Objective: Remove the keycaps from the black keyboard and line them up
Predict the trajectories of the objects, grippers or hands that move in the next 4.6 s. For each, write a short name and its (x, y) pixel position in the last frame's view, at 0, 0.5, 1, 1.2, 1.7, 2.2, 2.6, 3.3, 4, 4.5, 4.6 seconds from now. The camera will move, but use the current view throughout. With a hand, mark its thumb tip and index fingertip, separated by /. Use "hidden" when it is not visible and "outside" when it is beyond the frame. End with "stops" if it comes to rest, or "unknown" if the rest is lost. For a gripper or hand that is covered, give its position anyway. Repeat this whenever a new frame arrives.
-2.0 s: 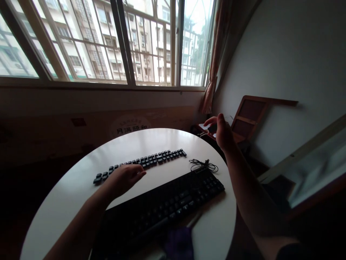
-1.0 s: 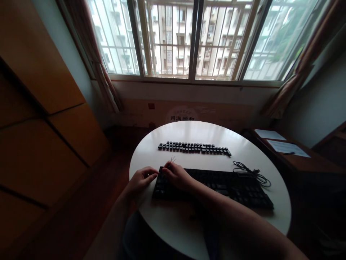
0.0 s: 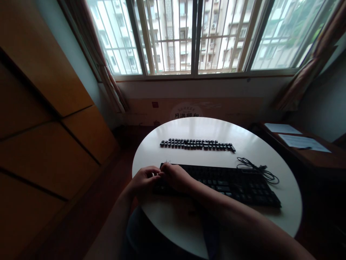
wire keycap puller: (164, 167) (167, 163) (174, 156) (175, 156) (174, 157) (174, 157) (174, 157) (170, 160) (165, 172) (168, 166) (168, 166)
left hand: (161, 177)/(163, 174) (161, 174)/(161, 171) (158, 149)/(156, 147) (160, 147)/(158, 147) (160, 149)/(160, 148) (160, 148)/(160, 147) (157, 147)/(158, 145) (161, 174)/(163, 174) stops
right hand: (161, 172)/(163, 172) (162, 168)/(164, 169) (168, 160)/(169, 163) (167, 161)/(169, 164) (166, 162)/(168, 165) (166, 163)/(168, 165) (167, 162)/(169, 165) (166, 166)/(168, 169) (161, 179)/(162, 176) (163, 174)/(165, 174) (163, 173)/(165, 173)

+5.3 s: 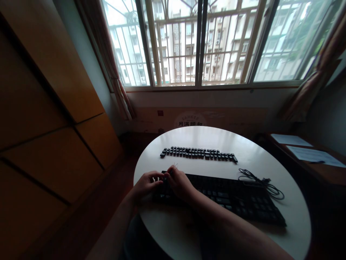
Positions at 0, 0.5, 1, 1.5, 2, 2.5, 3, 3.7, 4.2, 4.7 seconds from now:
wire keycap puller: (171, 170) (166, 174) (165, 172) (168, 164) (208, 155) (209, 161) (207, 162) (206, 163) stops
black keycap: hidden hidden hidden hidden (159, 172) (159, 173) (159, 172) (161, 155) (165, 154) (166, 155)
left hand: (163, 182)/(165, 178) (165, 181)/(165, 180) (162, 179)/(163, 175) (159, 174)/(159, 170) (159, 175)/(159, 170) (159, 174)/(159, 171) (159, 173)/(158, 171) (162, 157)/(162, 156) (165, 157)/(166, 155) (165, 157)/(166, 154)
right hand: (166, 175)/(167, 176) (162, 180)/(164, 179) (163, 176)/(164, 177) (165, 168)/(167, 168) (205, 156)/(205, 157) (206, 162)/(207, 163) (204, 163)/(205, 165) (204, 164)/(205, 167) (204, 165)/(206, 168) (203, 167)/(205, 169)

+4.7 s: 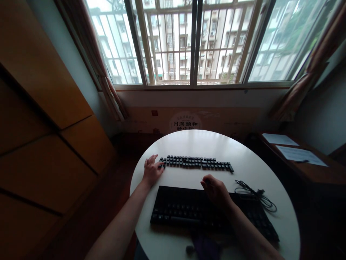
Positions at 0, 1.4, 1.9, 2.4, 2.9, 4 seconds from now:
wire keycap puller: (205, 181) (189, 187) (180, 187) (172, 200) (189, 186) (188, 186)
black keycap: hidden hidden hidden hidden (180, 190) (164, 166)
left hand: (162, 168)/(163, 164) (158, 189)/(161, 189) (163, 201)/(165, 199) (163, 196)/(166, 197) (164, 196)/(166, 195) (163, 170)/(166, 169)
right hand: (202, 183)/(204, 185) (179, 194)/(180, 195) (172, 195)/(174, 198) (168, 207)/(170, 206) (180, 189)/(181, 191) (180, 189)/(181, 192)

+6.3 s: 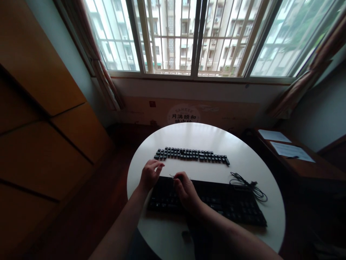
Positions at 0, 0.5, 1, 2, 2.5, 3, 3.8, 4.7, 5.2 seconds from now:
wire keycap puller: (175, 177) (182, 180) (177, 185) (174, 189) (189, 173) (187, 181) (202, 176) (199, 178) (200, 178)
black keycap: hidden hidden hidden hidden (181, 181) (179, 183) (160, 148) (168, 160) (168, 161)
left hand: (162, 165)/(163, 167) (154, 165)/(156, 173) (154, 165)/(156, 174) (157, 166)/(157, 173) (167, 172)/(167, 175) (175, 189)/(179, 187) (158, 148)/(162, 147) (168, 163)/(171, 160) (167, 161)/(169, 160)
right hand: (176, 181)/(174, 180) (175, 184)/(175, 189) (172, 189)/(173, 192) (170, 194)/(172, 195) (183, 175)/(182, 181) (181, 184)/(180, 185) (198, 176)/(198, 178) (197, 178)/(197, 181) (196, 178)/(197, 181)

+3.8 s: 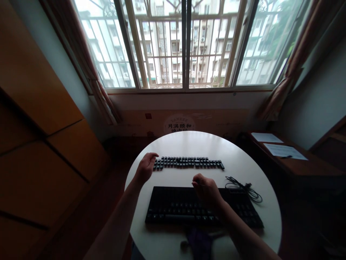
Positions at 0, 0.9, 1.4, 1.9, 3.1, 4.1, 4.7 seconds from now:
wire keycap puller: (197, 181) (195, 184) (195, 184) (195, 184) (195, 185) (184, 195) (180, 198)
black keycap: (156, 158) (165, 170) (165, 170) (165, 170) (166, 165) stops
left hand: (154, 157)/(158, 157) (165, 172)/(168, 169) (164, 171)/(166, 170) (164, 172)/(165, 171) (166, 166)/(165, 165) (185, 180)/(177, 185) (184, 179)/(176, 185)
right hand: (193, 182)/(194, 184) (192, 185)/(193, 187) (192, 185)/(193, 188) (192, 186)/(193, 189) (192, 186)/(193, 189) (178, 200)/(178, 202) (174, 204)/(175, 205)

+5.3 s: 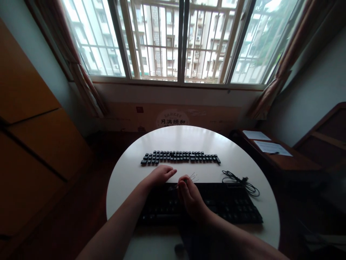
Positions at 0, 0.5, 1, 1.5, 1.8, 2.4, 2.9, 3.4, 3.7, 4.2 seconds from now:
wire keycap puller: (188, 180) (183, 178) (185, 181) (193, 174) (195, 174) (192, 176) stops
black keycap: (178, 186) (177, 170) (175, 168) (167, 158) (160, 154) (161, 156) (162, 156) (162, 157) (161, 159) (161, 165)
left hand: (178, 171)/(168, 178) (178, 171)/(174, 177) (176, 170)/(177, 165) (167, 159)/(169, 158) (163, 158)/(161, 154) (165, 158)/(162, 157) (164, 160)/(162, 156) (163, 159)/(162, 157) (159, 163)/(164, 160) (159, 167)/(165, 165)
right hand: (181, 182)/(179, 188) (183, 179)/(180, 178) (181, 181)/(178, 182) (190, 173)/(187, 174) (192, 174)/(188, 174) (190, 177)/(186, 176) stops

